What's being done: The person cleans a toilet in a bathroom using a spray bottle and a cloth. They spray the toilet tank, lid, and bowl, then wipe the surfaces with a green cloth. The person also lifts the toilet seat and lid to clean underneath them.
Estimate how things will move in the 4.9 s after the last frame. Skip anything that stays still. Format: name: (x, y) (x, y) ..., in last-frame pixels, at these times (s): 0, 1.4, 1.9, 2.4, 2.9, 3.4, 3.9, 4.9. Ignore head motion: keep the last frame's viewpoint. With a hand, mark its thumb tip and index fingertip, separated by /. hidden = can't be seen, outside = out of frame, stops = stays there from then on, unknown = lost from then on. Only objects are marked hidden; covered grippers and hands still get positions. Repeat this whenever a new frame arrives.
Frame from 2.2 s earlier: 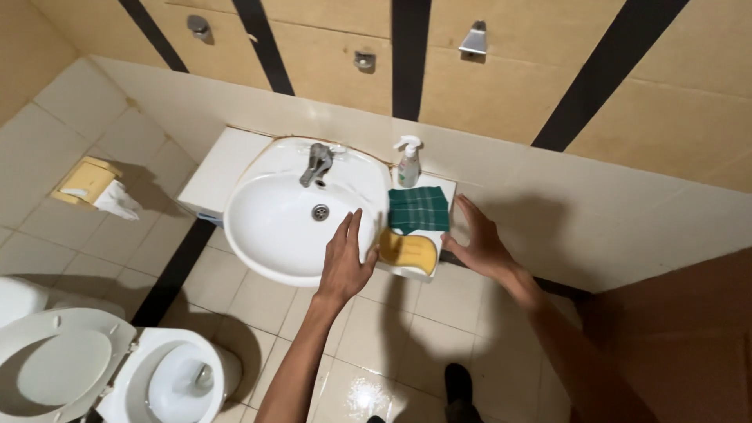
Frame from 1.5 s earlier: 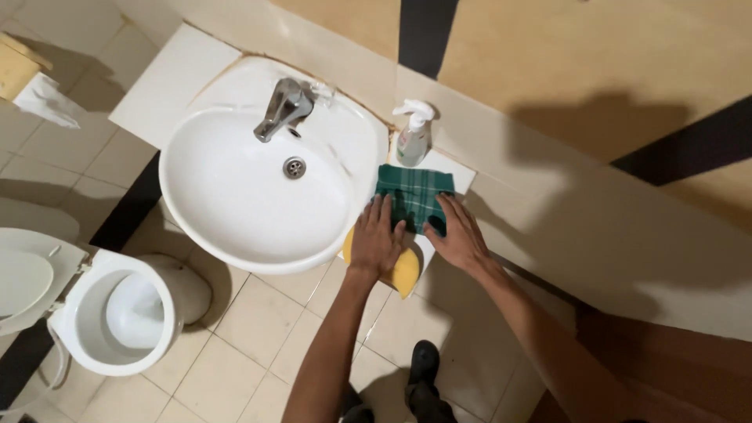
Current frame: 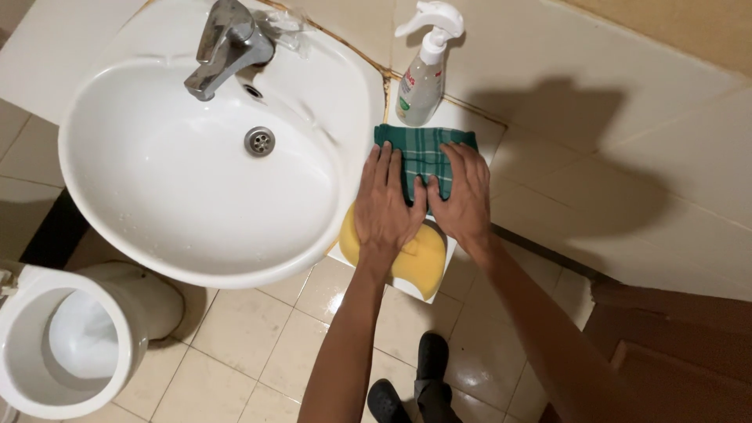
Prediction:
clear spray bottle with white trigger: (423, 78) (405, 119) (406, 112) (407, 108) (409, 107) (411, 116) (407, 132) (345, 246)
left hand: (417, 181)/(395, 152) (397, 117)/(385, 89) (400, 112)/(382, 86) (403, 113)/(383, 84) (405, 110)/(386, 82) (408, 122)/(384, 93) (400, 134)/(380, 107) (369, 289)/(314, 230)
right hand: (433, 180)/(445, 146) (378, 106)/(402, 100) (383, 100)/(404, 96) (382, 96)/(404, 90) (384, 91)/(406, 86) (386, 105)/(410, 101) (388, 126)/(405, 115) (324, 291)/(328, 203)

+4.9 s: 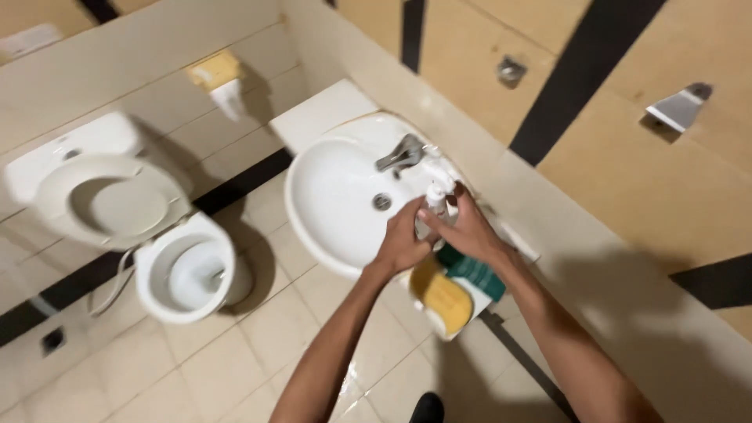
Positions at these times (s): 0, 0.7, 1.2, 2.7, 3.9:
clear spray bottle with white trigger: (434, 211) (80, 394) outside (70, 227) (100, 199)
left hand: (437, 233)/(424, 197) (126, 417)/(95, 357) (65, 392)/(15, 367) (109, 238)/(86, 226) (128, 210)/(107, 205)
right hand: (422, 215)/(438, 185) (39, 400)/outside outside (20, 215)/(37, 210) (57, 183)/(77, 190)

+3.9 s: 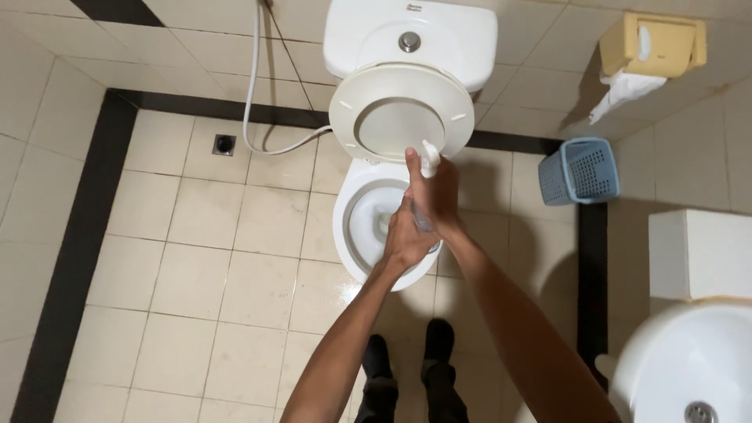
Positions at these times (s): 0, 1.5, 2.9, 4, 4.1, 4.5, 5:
clear spray bottle with white trigger: (425, 194) (404, 200) (360, 203) (426, 203) (440, 204) (462, 209) (462, 212)
left hand: (443, 233)/(411, 187) (432, 235)/(400, 200) (382, 231)/(356, 196) (437, 240)/(421, 202) (453, 241)/(434, 201) (476, 247)/(457, 202) (475, 246)/(460, 209)
right hand: (407, 151)/(412, 165) (380, 169)/(388, 173) (339, 176)/(351, 182) (411, 171)/(418, 176) (428, 172)/(436, 176) (451, 176)/(458, 184) (451, 182)/(458, 186)

